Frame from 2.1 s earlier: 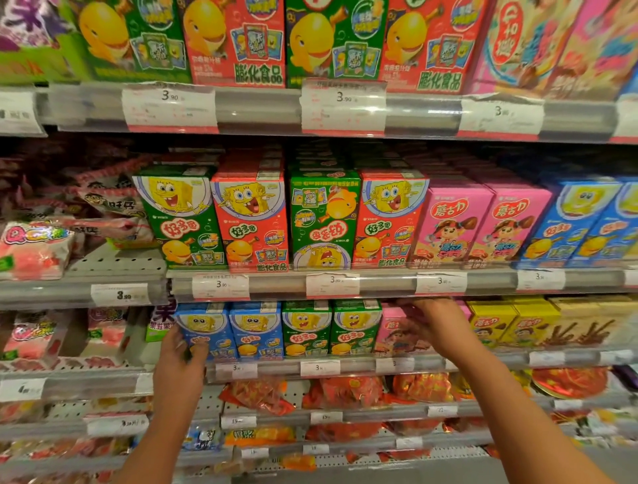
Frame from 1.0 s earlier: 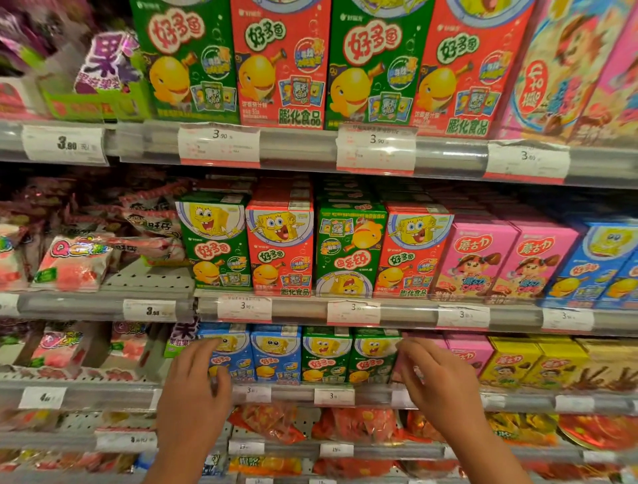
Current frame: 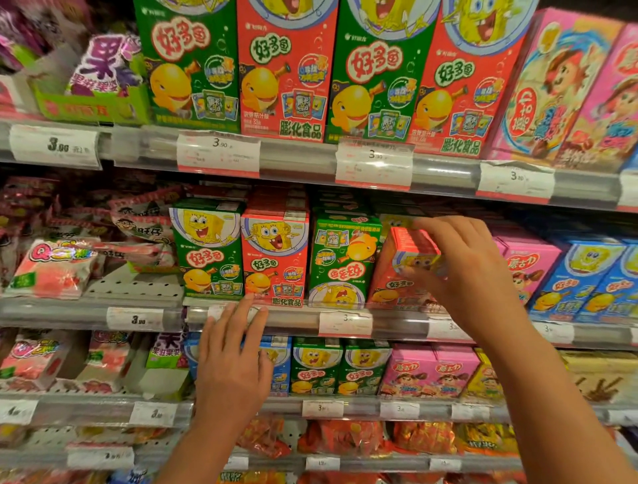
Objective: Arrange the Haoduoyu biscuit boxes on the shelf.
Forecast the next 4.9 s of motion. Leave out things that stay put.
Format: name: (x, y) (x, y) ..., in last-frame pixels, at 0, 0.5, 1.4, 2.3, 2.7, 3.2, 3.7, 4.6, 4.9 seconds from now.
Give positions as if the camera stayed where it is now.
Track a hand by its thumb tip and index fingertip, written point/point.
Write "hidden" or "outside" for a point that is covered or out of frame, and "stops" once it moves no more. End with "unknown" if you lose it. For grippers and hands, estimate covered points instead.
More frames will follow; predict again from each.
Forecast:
red Haoduoyu biscuit box: (402, 269) (406, 286) (335, 311) (200, 252) (209, 256) (206, 249) stops
green Haoduoyu biscuit box: (207, 251) (207, 251) (196, 260) (54, 332) (86, 326) (192, 339) (407, 299) (420, 266) (415, 262)
left hand: (259, 351)/(259, 312) (262, 337)/(262, 310) (181, 273)/(172, 219) (23, 332)/outside (55, 328)/(50, 274) (191, 319)/(187, 271) (344, 274)/(343, 245) (322, 247)/(351, 218) (322, 245)/(347, 218)
right hand: (407, 273)/(420, 226) (416, 280)/(434, 238) (343, 296)/(351, 251) (196, 250)/(189, 214) (203, 219)/(202, 199) (208, 305)/(208, 253) (426, 300)/(428, 258) (438, 264)/(444, 229) (430, 260)/(439, 232)

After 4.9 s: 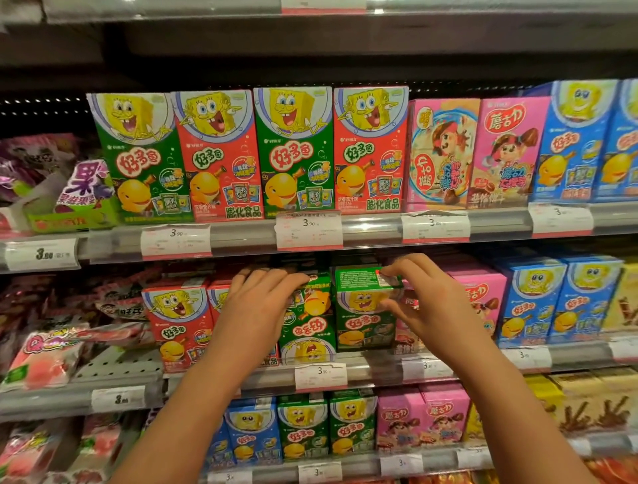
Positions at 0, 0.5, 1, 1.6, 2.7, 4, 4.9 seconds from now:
red Haoduoyu biscuit box: (370, 150) (370, 150) (370, 150) (370, 150) (341, 269) (100, 321) (75, 142)
green Haoduoyu biscuit box: (144, 158) (144, 158) (144, 158) (144, 158) (144, 158) (141, 161) (242, 100)
left hand: (283, 304)/(301, 277) (297, 312)/(306, 278) (303, 281)/(305, 255) (283, 272)/(273, 234) (256, 248)/(259, 200) (44, 306)/(54, 240) (41, 99)/(29, 40)
right hand: (380, 305)/(382, 279) (382, 297)/(382, 272) (399, 282)/(390, 263) (402, 99)/(405, 51) (324, 230)/(331, 194) (129, 133)/(136, 87) (239, 21)/outside

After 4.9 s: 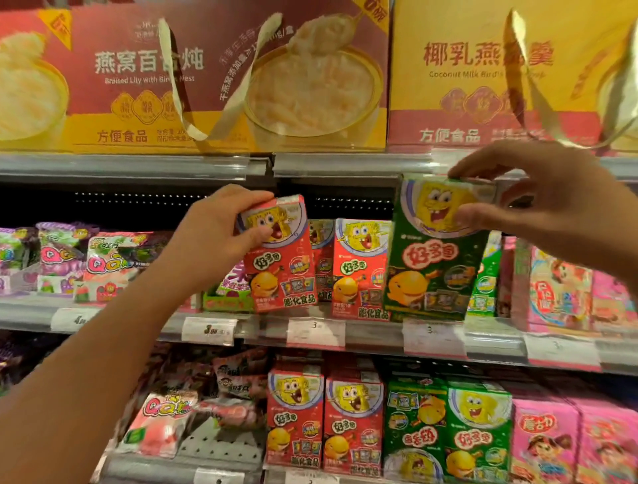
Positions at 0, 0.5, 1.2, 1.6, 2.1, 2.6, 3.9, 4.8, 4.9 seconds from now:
red Haoduoyu biscuit box: (279, 254) (297, 243) (305, 265) (305, 257) stops
green Haoduoyu biscuit box: (437, 250) (499, 273) (510, 285) (515, 268) (507, 265) (492, 262) (470, 274) stops
left hand: (268, 226)/(269, 190) (294, 213)/(295, 180) (299, 234)/(305, 209) (318, 233)/(320, 204) (444, 233)/(448, 194) (439, 242)/(442, 211) (500, 237)/(491, 213) (502, 256)/(503, 218) (503, 254)/(503, 218)
right hand: (458, 211)/(452, 172) (535, 239)/(516, 200) (552, 252)/(528, 210) (554, 239)/(536, 206) (540, 230)/(533, 204) (524, 236)/(522, 208) (547, 247)/(544, 236) (562, 261)/(557, 233) (555, 259)/(551, 232)

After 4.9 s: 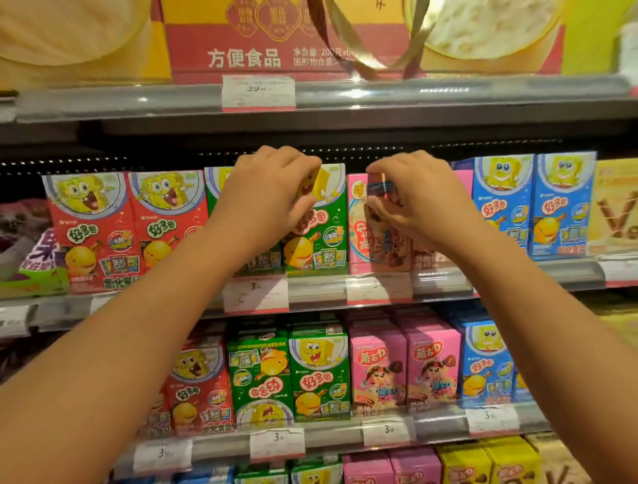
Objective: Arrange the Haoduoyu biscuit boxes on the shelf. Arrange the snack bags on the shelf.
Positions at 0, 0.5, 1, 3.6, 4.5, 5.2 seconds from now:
left hand: (314, 197)/(316, 157) (304, 270)/(307, 232) outside/(257, 452) outside outside outside
right hand: (368, 197)/(370, 168) (393, 255)/(390, 229) outside outside outside outside

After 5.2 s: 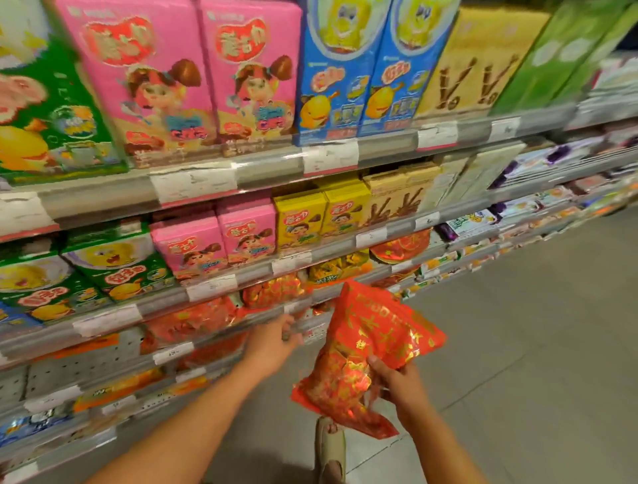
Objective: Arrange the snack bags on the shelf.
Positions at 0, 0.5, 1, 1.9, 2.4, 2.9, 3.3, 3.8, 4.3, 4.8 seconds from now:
red and gold snack bag: (361, 357) (442, 331) (456, 331) (368, 290) (350, 280) (333, 270) (326, 271) stops
yellow orange peel candy bag: (339, 268) (350, 266) (354, 266) (278, 358) (235, 371) (188, 386) (182, 386) (87, 403) (61, 377) (73, 368)
left hand: (300, 336)/(295, 322) (346, 258)/(318, 263) (347, 253)/(325, 255) (281, 370)/(276, 374) unknown
right hand: (368, 356)/(382, 349) (448, 330)/(454, 325) (461, 330)/(465, 323) (379, 277)/(384, 279) unknown

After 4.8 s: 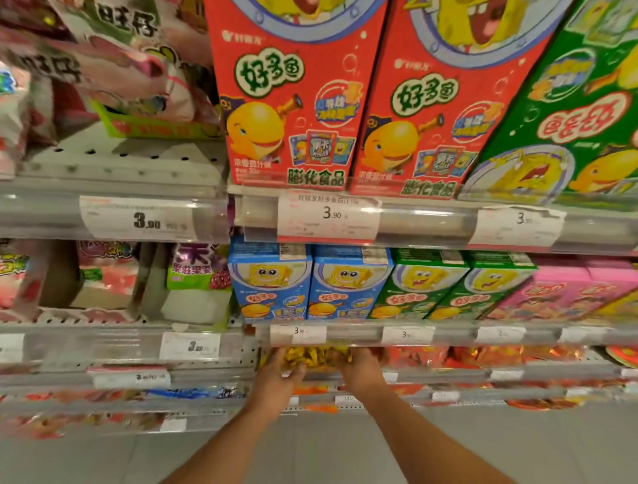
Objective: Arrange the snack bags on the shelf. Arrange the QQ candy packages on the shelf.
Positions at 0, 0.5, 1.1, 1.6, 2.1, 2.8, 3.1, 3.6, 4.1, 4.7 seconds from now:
pink QQ candy packet: (110, 80) (110, 80) (110, 80) (110, 80) (110, 80) (101, 87) outside hidden hidden hidden
left hand: (305, 364)/(289, 343) (279, 384)/(271, 344) (116, 384)/(102, 292) outside outside outside outside unknown
right hand: (338, 355)/(338, 356) (372, 384)/(360, 356) (333, 337)/(331, 236) (297, 333)/(328, 220) (211, 284)/(274, 179) (45, 55)/(92, 52) unknown

